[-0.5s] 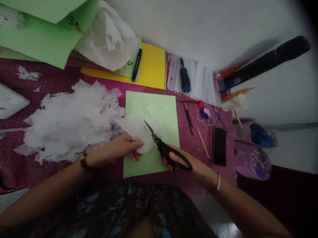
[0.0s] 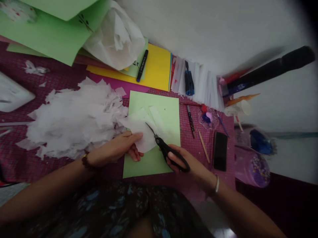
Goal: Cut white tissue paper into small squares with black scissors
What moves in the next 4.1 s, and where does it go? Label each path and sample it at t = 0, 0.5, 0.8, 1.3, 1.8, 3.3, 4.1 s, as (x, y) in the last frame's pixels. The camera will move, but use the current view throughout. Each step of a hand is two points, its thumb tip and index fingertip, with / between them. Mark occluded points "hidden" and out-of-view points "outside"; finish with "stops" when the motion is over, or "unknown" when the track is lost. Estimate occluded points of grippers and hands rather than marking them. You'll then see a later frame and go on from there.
black scissors: (164, 147) (163, 141) (164, 145) (164, 146) (162, 144) (179, 190) (171, 185)
white tissue paper sheet: (141, 131) (141, 133) (145, 140) (145, 141) (146, 142) (143, 140) (142, 138)
left hand: (146, 135)/(143, 150) (146, 138)/(142, 153) (148, 145)/(150, 164) (150, 146)/(151, 166) (150, 148)/(150, 168) (139, 165)/(143, 158) (137, 165)/(143, 161)
right hand: (166, 153)/(166, 157) (170, 146)/(161, 149) (168, 150)/(166, 156) (164, 154)/(164, 155) (164, 150)/(166, 157) (188, 210)/(179, 201) (184, 196)/(168, 194)

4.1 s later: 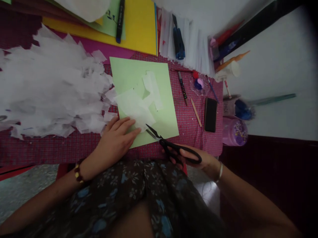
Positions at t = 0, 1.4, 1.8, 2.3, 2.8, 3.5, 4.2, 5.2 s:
black scissors: (168, 146) (171, 155) (165, 151) (167, 150) (164, 143) (174, 139) (157, 119) (156, 120)
white tissue paper sheet: (134, 110) (141, 125) (142, 125) (142, 127) (145, 129) (147, 103) (130, 94) (134, 105)
left hand: (134, 136)/(140, 132) (146, 147)/(147, 147) (146, 148)/(147, 148) (144, 150)/(150, 149) (147, 156)/(151, 156) (151, 113)/(152, 102) (139, 94)/(139, 87) (145, 108)/(144, 102)
right hand: (181, 151)/(167, 155) (178, 167)/(169, 160) (169, 164)/(165, 158) (173, 161)/(165, 156) (171, 155)/(162, 151) (183, 158)/(164, 139) (163, 135)/(151, 121) (163, 133)/(149, 123)

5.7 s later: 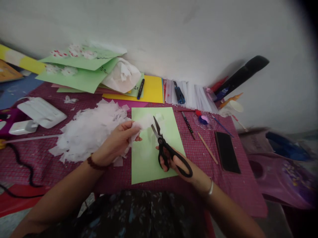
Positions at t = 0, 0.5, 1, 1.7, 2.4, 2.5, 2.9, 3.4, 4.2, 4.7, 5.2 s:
black scissors: (164, 147) (165, 147) (137, 147) (137, 148) (135, 148) (136, 146) (135, 150) (133, 149) (133, 152) (133, 152) (130, 151)
white tissue paper sheet: (138, 128) (127, 124) (111, 128) (105, 125) (114, 131) (112, 131) (107, 126) (114, 132) (110, 129) (106, 128) (110, 132)
left hand: (142, 128)/(138, 131) (133, 125)/(130, 123) (114, 136)/(115, 133) (102, 127)/(98, 129) (118, 135)/(117, 136) (116, 136)/(114, 137) (109, 131)/(106, 134) (118, 137)/(115, 140) (114, 135)/(109, 136) (111, 132)/(106, 134) (116, 137)/(113, 138)
right hand: (173, 157)/(158, 150) (171, 158)/(157, 150) (135, 160)/(135, 152) (141, 161)/(138, 157) (134, 159)/(137, 157) (135, 157)/(137, 154) (137, 164)/(136, 159) (132, 163)/(135, 159) (131, 170)/(134, 160) (130, 171)/(132, 159) (128, 163)/(132, 158)

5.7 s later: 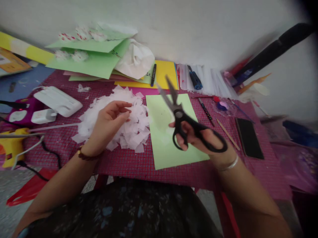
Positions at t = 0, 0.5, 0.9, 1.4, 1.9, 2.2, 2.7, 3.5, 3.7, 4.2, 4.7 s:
black scissors: (184, 120) (218, 122) (220, 120) (203, 131) (170, 127) (169, 126) (168, 126) (164, 130) (164, 130) (171, 126) (163, 130)
white tissue paper strip: (177, 121) (177, 121) (173, 123) (160, 105) (141, 105) (143, 106) (135, 100) (143, 111) (143, 112) (131, 107) (141, 111)
left hand: (131, 115)/(131, 107) (165, 118)/(164, 120) (179, 120)/(175, 116) (161, 116)/(163, 106) (146, 115)/(143, 117) (147, 115)/(146, 115) (138, 107)/(129, 113) (148, 115)/(145, 117) (147, 116)/(145, 118) (136, 107)/(133, 115) (144, 116)/(139, 125)
right hand: (204, 133)/(172, 127) (233, 129)/(203, 125) (228, 127)/(207, 120) (209, 143)/(194, 124) (174, 141)/(163, 124) (173, 137)/(164, 124) (173, 140)/(161, 127) (164, 144)/(158, 128) (164, 143)/(159, 129) (173, 138)/(163, 128) (163, 143)/(158, 131)

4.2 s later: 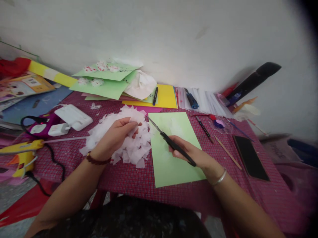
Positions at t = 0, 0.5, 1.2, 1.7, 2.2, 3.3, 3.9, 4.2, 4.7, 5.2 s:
black scissors: (170, 141) (163, 145) (163, 145) (163, 143) (164, 141) (163, 148) (194, 133) (217, 128) (210, 134) (204, 139)
white tissue paper strip: (136, 124) (144, 127) (139, 123) (140, 126) (144, 128) (142, 128) hidden hidden hidden hidden
left hand: (140, 124)/(137, 131) (146, 132)/(141, 140) (141, 128)/(135, 131) (141, 130)/(137, 133) (147, 133)/(147, 131) (144, 134)/(142, 135) (128, 126)/(134, 116) (154, 121)/(153, 123) (171, 129)/(169, 120) (175, 119)/(171, 116)
right hand: (171, 153)/(163, 143) (163, 157)/(158, 146) (164, 160)/(158, 146) (163, 159)/(158, 142) (164, 152)/(159, 144) (163, 160)/(159, 148) (206, 148)/(186, 135) (223, 131)/(206, 132) (214, 141)/(200, 137) (207, 145)/(197, 141)

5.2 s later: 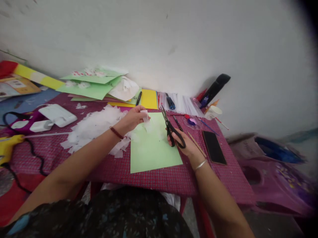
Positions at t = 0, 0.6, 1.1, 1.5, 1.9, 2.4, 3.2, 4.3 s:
black scissors: (170, 130) (142, 134) (140, 132) (140, 125) (141, 130) (140, 132) stops
white tissue paper strip: (145, 116) (121, 117) (122, 117) (121, 114) (118, 111) (123, 119) (121, 111) (119, 115)
left hand: (149, 115)/(146, 113) (123, 124)/(127, 101) (124, 123)/(128, 101) (121, 119)/(115, 121) (119, 115)/(113, 119) (126, 122)/(124, 125) (120, 115)/(116, 118) (120, 119)/(116, 120)
right hand: (170, 134)/(167, 133) (140, 145)/(139, 132) (138, 140)/(137, 134) (138, 132)/(139, 129) (139, 138)/(139, 132) (137, 141)/(137, 135) (138, 137)/(138, 137) (137, 139)/(137, 137)

